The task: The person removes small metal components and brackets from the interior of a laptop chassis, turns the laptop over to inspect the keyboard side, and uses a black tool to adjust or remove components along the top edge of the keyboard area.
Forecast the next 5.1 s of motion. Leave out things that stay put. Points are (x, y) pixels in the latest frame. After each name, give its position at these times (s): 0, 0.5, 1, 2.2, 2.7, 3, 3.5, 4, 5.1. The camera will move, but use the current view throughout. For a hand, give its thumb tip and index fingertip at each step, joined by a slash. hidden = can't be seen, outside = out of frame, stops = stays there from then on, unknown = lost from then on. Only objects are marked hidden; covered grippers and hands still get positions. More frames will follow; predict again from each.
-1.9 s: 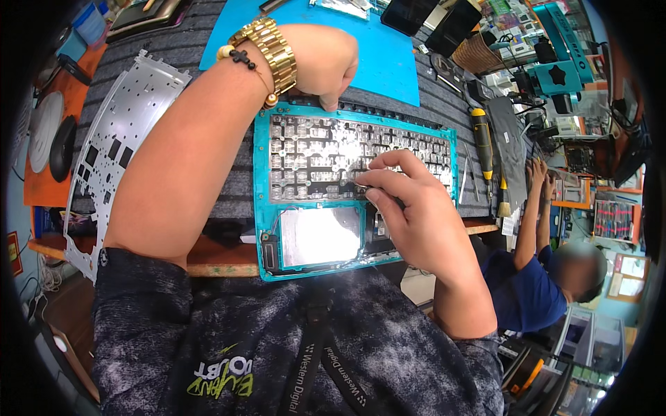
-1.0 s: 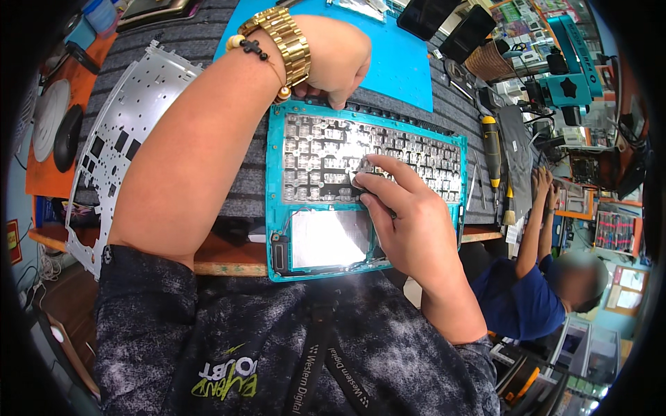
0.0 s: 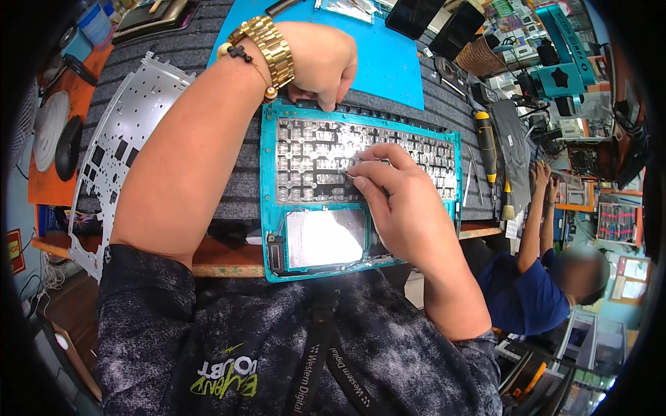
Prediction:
black and blue utility knife: (383, 189) (380, 190) (374, 192) (390, 181) (394, 168) (383, 182) (379, 166) (366, 189) (363, 185)
left hand: (322, 107)/(322, 97) (323, 107)/(323, 98) (323, 107)/(323, 97) (322, 107)/(322, 97) (324, 107)/(323, 98) (325, 108)/(323, 99) (318, 104)/(316, 95) (305, 106)/(303, 95) (304, 106)/(303, 96)
right hand: (363, 184)/(356, 174) (355, 182)/(350, 169) (347, 181)/(342, 169) (350, 179)/(345, 164) (353, 175)/(344, 159) (351, 171)/(347, 157) (358, 169)/(354, 145) (344, 186)/(331, 162) (337, 176)/(328, 161)

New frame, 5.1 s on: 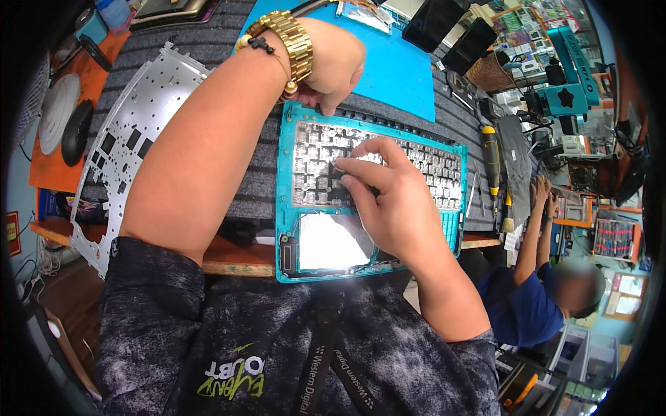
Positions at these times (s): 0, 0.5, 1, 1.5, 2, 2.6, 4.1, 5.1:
black and blue utility knife: (375, 191) (383, 185) (377, 167) (375, 166) (371, 167) (382, 149) (370, 151) (374, 146)
right hand: (350, 181)/(342, 166) (360, 179)/(352, 161) (356, 162)/(349, 144) (350, 159)/(345, 144) (344, 154)/(341, 145) (356, 144)/(353, 132) (346, 143)/(345, 130) (352, 144)/(349, 131)

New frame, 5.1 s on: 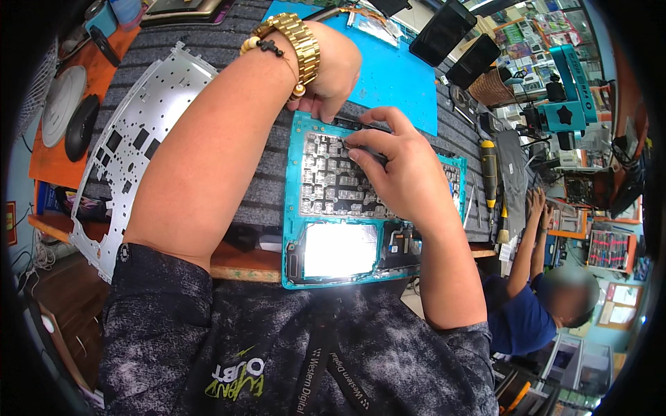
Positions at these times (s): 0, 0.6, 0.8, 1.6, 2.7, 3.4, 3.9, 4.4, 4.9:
black and blue utility knife: (379, 158) (413, 152) (451, 162) (510, 215) (506, 221) (507, 219) (495, 222) (499, 220) (497, 213)
left hand: (319, 116)/(318, 108) (321, 118)/(318, 107) (320, 118)/(317, 107) (329, 132)/(314, 110) (322, 134)/(317, 110) (330, 116)/(328, 112) (334, 112)/(327, 120) (333, 126)/(329, 118) (329, 116)/(330, 118)
right hand: (357, 154)/(354, 142) (391, 142)/(383, 128) (459, 137)/(447, 118) (554, 207)/(544, 186) (548, 212)/(536, 194) (550, 213)/(530, 207) (530, 210)/(506, 213) (532, 206)/(511, 213) (526, 197)/(507, 204)

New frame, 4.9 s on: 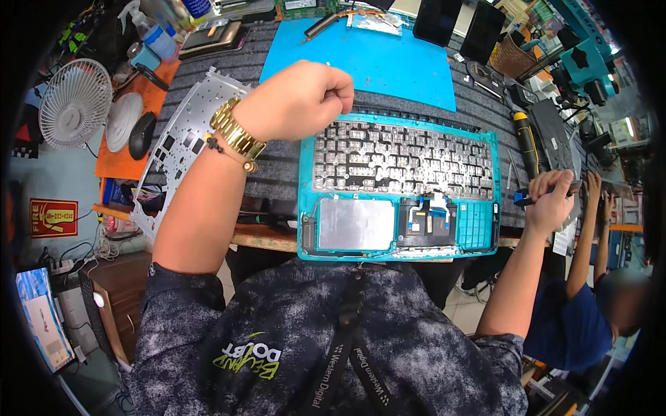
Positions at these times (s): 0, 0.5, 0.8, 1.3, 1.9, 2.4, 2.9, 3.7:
black and blue utility knife: (543, 193) (490, 156) (407, 142) (387, 159) (413, 176) (395, 163) (386, 165) (379, 171)
left hand: (338, 106)/(341, 108) (326, 109)/(329, 103) (319, 152)/(326, 94) (310, 149)/(323, 96) (345, 131)/(357, 107) (317, 147)/(329, 99) (308, 173)/(323, 103) (308, 173)/(322, 103)
right hand: (571, 170)/(552, 183) (487, 162)/(486, 135) (402, 147)/(388, 124) (375, 161)/(361, 139) (399, 179)/(385, 154) (383, 166)/(367, 142) (378, 167)/(360, 146) (368, 168)/(358, 150)

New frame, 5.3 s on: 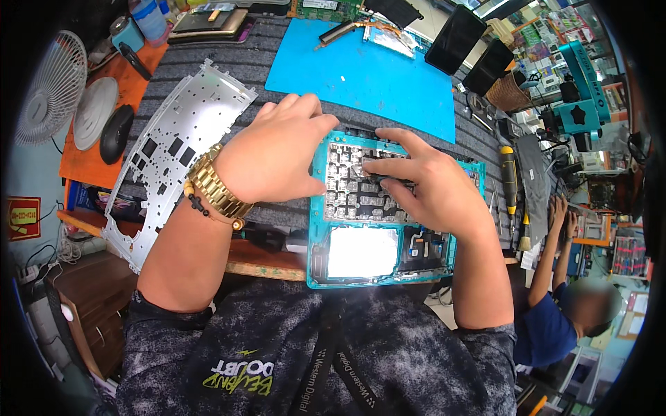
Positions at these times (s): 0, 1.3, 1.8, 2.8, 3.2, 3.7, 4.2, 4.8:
black and blue utility knife: (398, 180) (399, 171) (387, 176) (393, 172) (387, 162) (386, 170) (388, 175) (380, 170)
left hand: (312, 186)/(330, 122) (315, 186)/(332, 122) (312, 184)/(323, 123) (316, 186)/(322, 139) (319, 186)/(321, 137) (316, 190)/(329, 127) stops
right hand: (388, 182)/(370, 167) (388, 172)/(370, 157) (373, 173)/(358, 157) (365, 175)/(351, 162) (368, 158)/(354, 149) (369, 166)/(357, 153) (380, 179)/(363, 151) (364, 168)/(355, 154)

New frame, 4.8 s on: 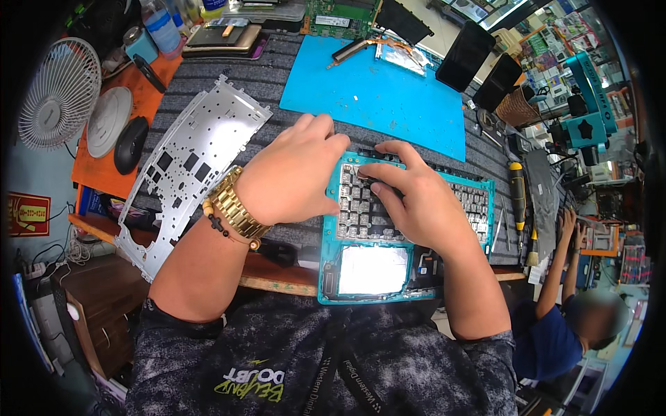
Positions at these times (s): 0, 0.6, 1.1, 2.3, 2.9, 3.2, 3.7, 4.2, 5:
black and blue utility knife: (391, 189) (393, 194) (397, 183) (386, 189) (380, 192) (392, 198) (402, 178) (403, 180) (388, 208)
right hand: (376, 188)/(367, 173) (373, 185)/(363, 170) (378, 179)/(370, 167) (367, 186)/(358, 172) (362, 184)/(356, 174) (359, 187)/(355, 176) (364, 177)/(359, 170) (367, 180)/(356, 168) (366, 205)/(359, 192)

